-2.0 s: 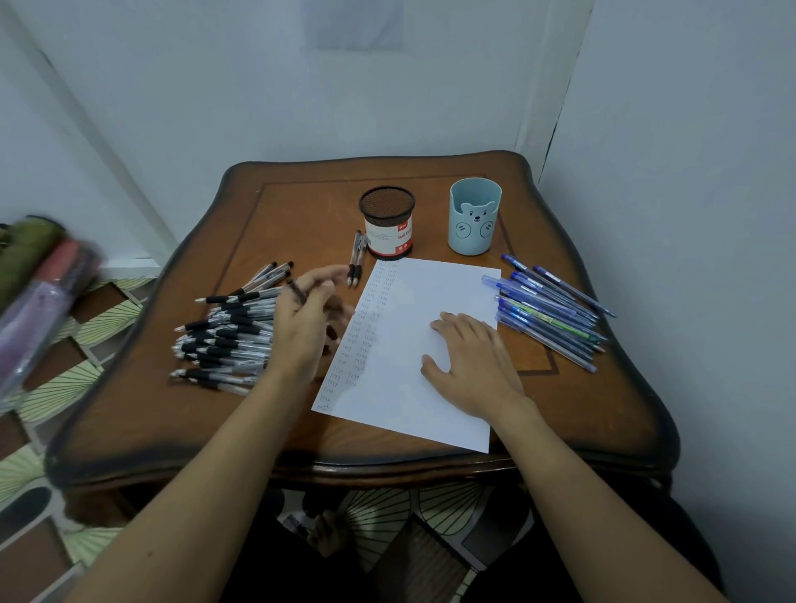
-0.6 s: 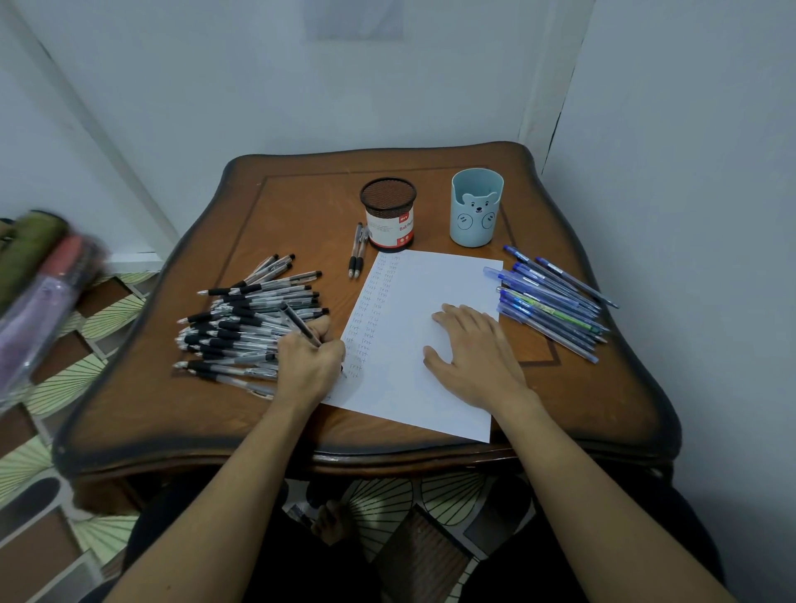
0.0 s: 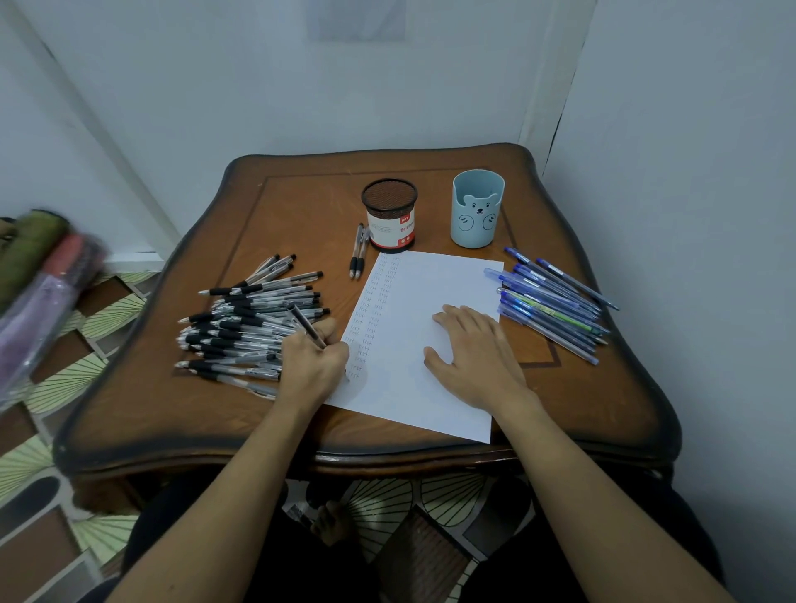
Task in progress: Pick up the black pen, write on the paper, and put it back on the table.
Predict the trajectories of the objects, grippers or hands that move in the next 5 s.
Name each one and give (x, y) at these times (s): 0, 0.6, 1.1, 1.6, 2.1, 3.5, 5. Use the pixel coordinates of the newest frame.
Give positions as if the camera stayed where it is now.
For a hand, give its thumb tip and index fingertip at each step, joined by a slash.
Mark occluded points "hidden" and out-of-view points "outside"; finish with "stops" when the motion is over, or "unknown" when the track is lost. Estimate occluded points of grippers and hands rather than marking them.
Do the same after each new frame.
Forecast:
black grip pen: (316, 338) (319, 341) (319, 340) (346, 333) (347, 253) (339, 253) (339, 253)
black grip pen: (261, 285) (261, 285) (261, 285) (261, 285) (261, 285) (269, 288) (321, 307)
left hand: (336, 353)/(320, 359) (341, 351)/(326, 360) (346, 355)/(327, 361) (351, 302)/(362, 312) (344, 248)/(352, 276) (311, 283)/(301, 293) (334, 278)/(358, 271)

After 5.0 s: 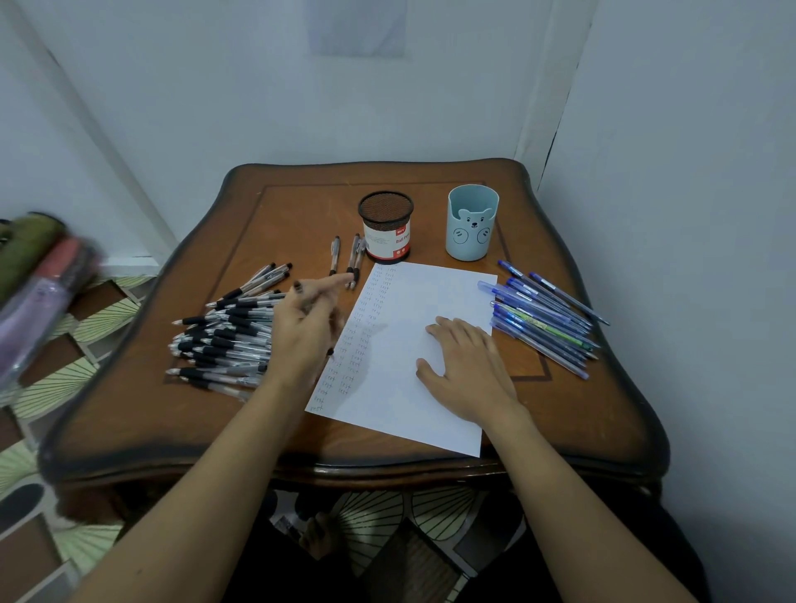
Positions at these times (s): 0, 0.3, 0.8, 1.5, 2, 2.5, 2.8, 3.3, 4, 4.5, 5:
black grip pen: (313, 318) (321, 343) (306, 366) (302, 353) (305, 357) (309, 360) (310, 361) (306, 346) (315, 259) (339, 255) (336, 260)
left hand: (328, 288)/(352, 282) (328, 310)/(357, 335) (339, 360)/(331, 372) (320, 370)/(312, 377) (326, 369)/(311, 379) (328, 371)/(312, 379) (330, 373)/(315, 380) (330, 347)/(335, 345) (321, 251)/(315, 253) (338, 279)/(337, 268) (306, 272)/(286, 260)

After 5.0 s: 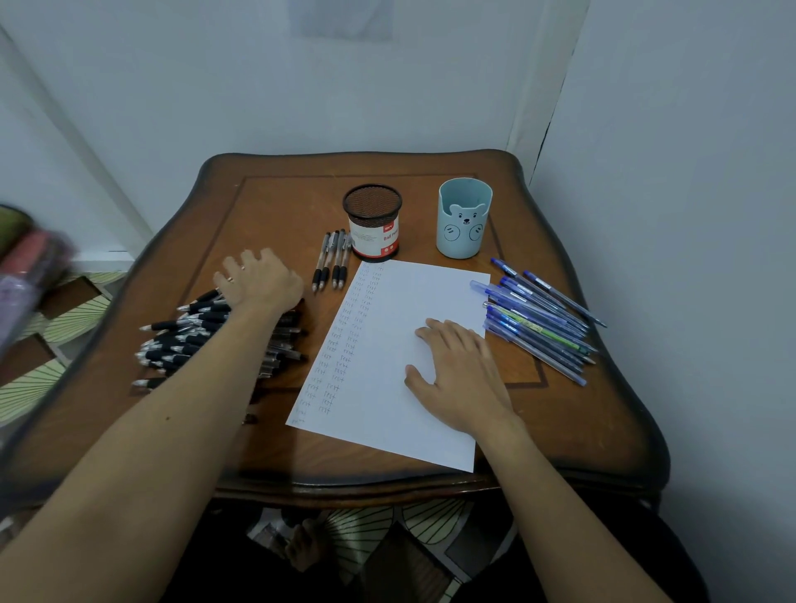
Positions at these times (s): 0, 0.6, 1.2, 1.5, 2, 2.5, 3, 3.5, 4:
black grip pen: (233, 284) (236, 281) (298, 297) (310, 296) (289, 358) (276, 363) (286, 364) stops
left hand: (288, 272)/(266, 259) (266, 267)/(260, 260) (324, 273)/(333, 295) (324, 281)/(345, 276) (342, 341)/(332, 341) (309, 378)/(290, 385) (307, 382)/(289, 388) stops

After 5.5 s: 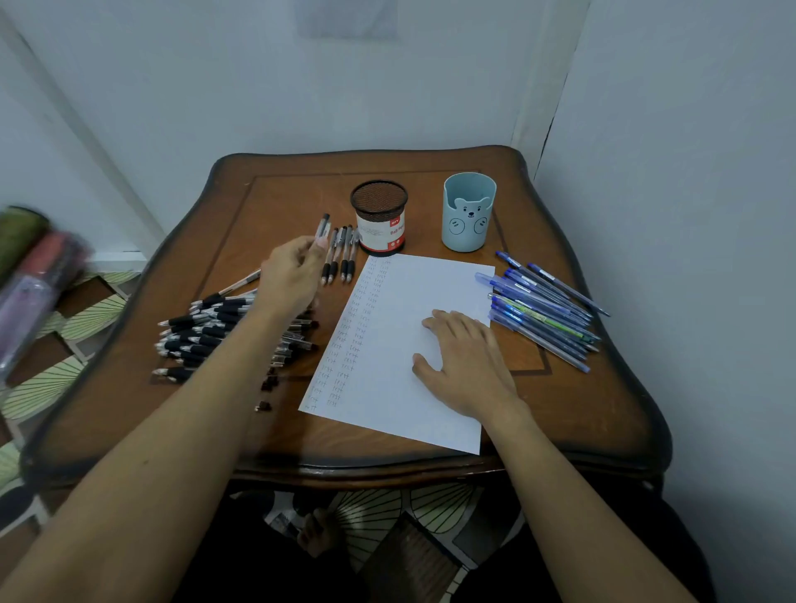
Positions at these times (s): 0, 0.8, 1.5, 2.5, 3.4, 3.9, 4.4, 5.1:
black grip pen: (233, 288) (233, 288) (239, 283) (310, 283) (295, 368) (284, 365) (288, 365) (295, 368)
left hand: (323, 234)/(330, 243) (309, 249)/(306, 247) (273, 270)/(261, 261) (324, 275)/(337, 247) (341, 359)/(332, 361) (311, 375)/(292, 383) (314, 375)/(301, 383) (318, 376)/(300, 385)

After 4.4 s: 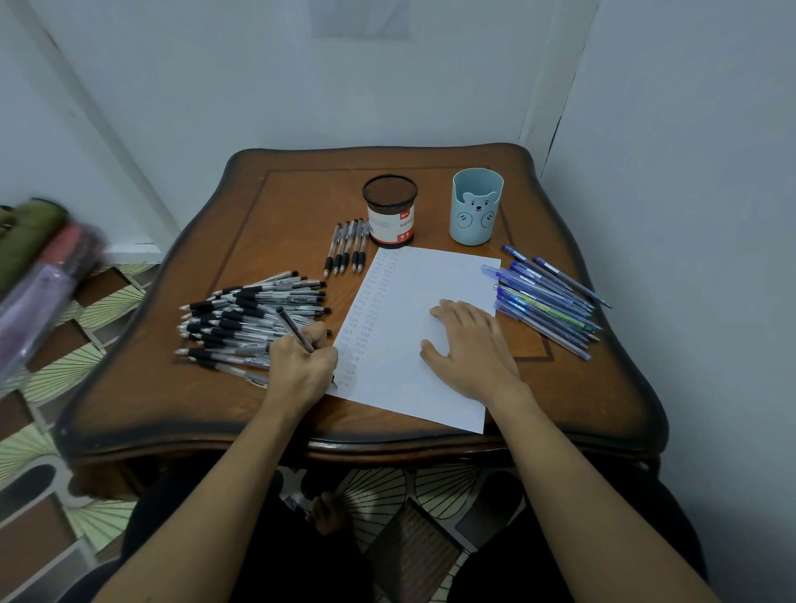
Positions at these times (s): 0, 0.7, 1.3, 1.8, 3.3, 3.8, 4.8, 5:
black grip pen: (305, 344) (311, 348) (314, 347) (320, 327) (328, 242) stops
white sheet of paper: (415, 332) (415, 332) (415, 332) (415, 332) (415, 332) (415, 332) (390, 370) (390, 373)
left hand: (327, 358)/(315, 365) (331, 359)/(313, 367) (333, 362)/(317, 368) (327, 298)/(330, 311) (332, 260)/(336, 240) (403, 301)/(399, 284) (344, 304)/(354, 296) (312, 282)/(313, 276)

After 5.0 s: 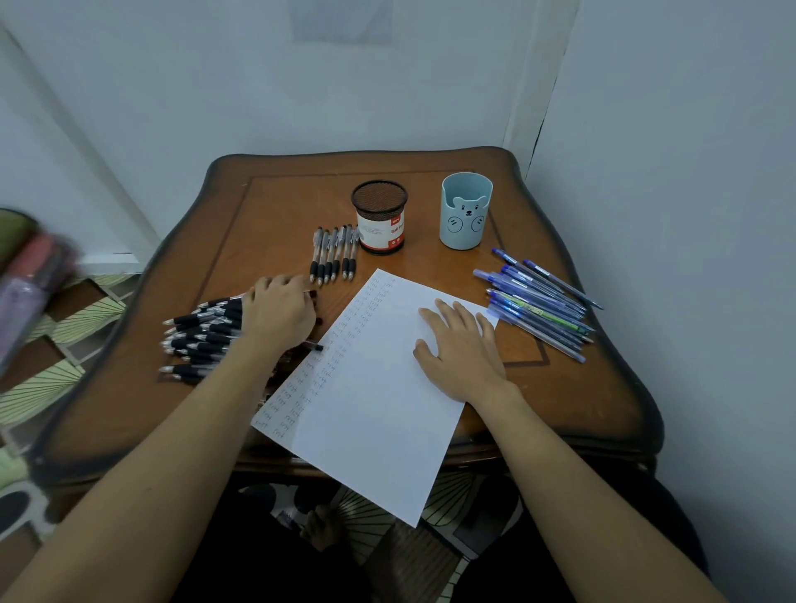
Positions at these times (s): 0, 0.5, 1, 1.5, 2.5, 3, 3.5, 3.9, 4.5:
black grip pen: hidden (274, 283) (311, 280) (332, 295) (355, 262) (369, 252) stops
black grip pen: hidden (261, 290) (277, 275) stops
white sheet of paper: (386, 379) (386, 379) (386, 379) (386, 379) (391, 394) stops
left hand: (302, 291)/(303, 285) (305, 284)/(304, 279) (339, 287)/(349, 274) (376, 282)/(360, 309) (359, 236)/(384, 260) (391, 268)/(387, 270) (382, 276)/(375, 271) (381, 275)/(376, 272) (385, 274)/(381, 270)

